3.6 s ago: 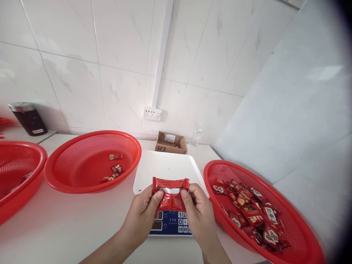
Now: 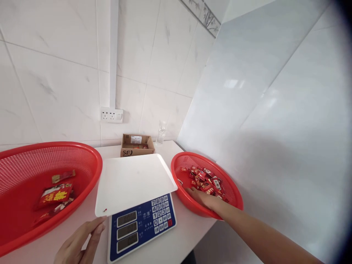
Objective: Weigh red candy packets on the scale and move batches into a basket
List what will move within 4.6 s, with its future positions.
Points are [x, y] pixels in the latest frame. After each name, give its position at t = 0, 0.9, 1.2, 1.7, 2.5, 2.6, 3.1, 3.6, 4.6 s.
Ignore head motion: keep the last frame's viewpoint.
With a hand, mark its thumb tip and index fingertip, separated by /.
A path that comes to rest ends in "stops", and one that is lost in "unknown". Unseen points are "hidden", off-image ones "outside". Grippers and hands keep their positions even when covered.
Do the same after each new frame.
small red and gold candy packet: hidden hidden [199, 197] [150, 181] [127, 192] stops
dark red candy packet with white round logo: hidden hidden [195, 189] [157, 171] [155, 180] stops
small red candy packet with pale lettering: hidden hidden hidden hidden hidden hidden [188, 173] [142, 194] [142, 194]

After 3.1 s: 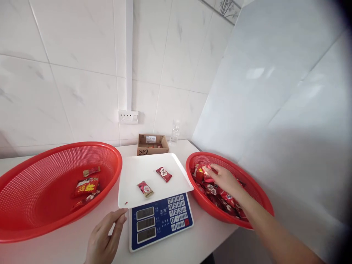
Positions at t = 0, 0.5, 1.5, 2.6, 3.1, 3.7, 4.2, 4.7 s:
small red candy packet with pale lettering: [206, 173] [160, 192] stops
red candy packet with yellow print: [201, 172] [201, 172] [201, 172] [201, 172] [201, 172] [200, 171] [203, 166] [174, 169]
right hand: [204, 169]/[205, 173] [161, 175]/[161, 172] [159, 182]/[151, 172] [221, 176]/[215, 167] [224, 198]/[217, 188] [202, 171]/[199, 162] [202, 170]/[200, 163] [177, 172]/[176, 168]

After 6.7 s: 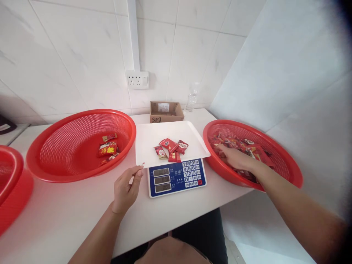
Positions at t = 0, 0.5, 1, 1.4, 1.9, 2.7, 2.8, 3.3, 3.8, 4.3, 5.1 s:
bright red rectangular candy packet: hidden [229, 150] [235, 146] [210, 143] [184, 149] [187, 152] stops
left hand: [139, 172]/[142, 168] [139, 172]/[142, 168] [140, 172]/[141, 167] [139, 173]/[142, 168] [140, 172]/[143, 169] [139, 172]/[142, 168] [138, 171]/[140, 167] [150, 160]/[152, 153] [193, 159]/[192, 148] [170, 138]/[170, 134] [163, 158]/[162, 143]

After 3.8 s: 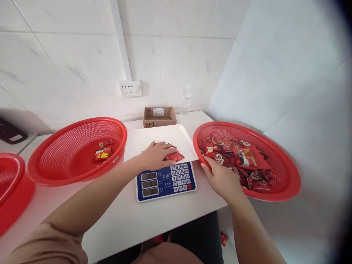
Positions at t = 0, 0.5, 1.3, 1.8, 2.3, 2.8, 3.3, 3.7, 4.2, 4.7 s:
small red and gold candy packet: [146, 157] [146, 157] [143, 159] [135, 155] [138, 156] [138, 157] [137, 154] [137, 152] [135, 155] [125, 185]
left hand: [177, 163]/[178, 152] [152, 143]/[156, 140] [147, 162]/[149, 149] [142, 158]/[143, 148] [143, 156]/[146, 147] [144, 158]/[144, 149] [142, 154]/[141, 145] [138, 151]/[138, 141] [135, 152]/[133, 142] [126, 179]/[126, 175]

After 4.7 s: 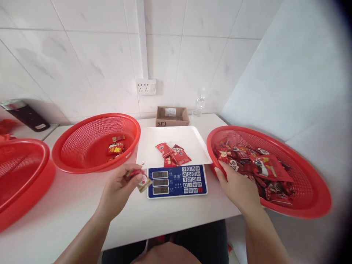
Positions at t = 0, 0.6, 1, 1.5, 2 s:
small red and gold candy packet: [141, 180] [148, 170] [156, 158] stops
left hand: [143, 174]/[142, 170] [145, 173]/[146, 164] [153, 162]/[154, 158] [156, 160]/[158, 159] [147, 161]/[149, 157]

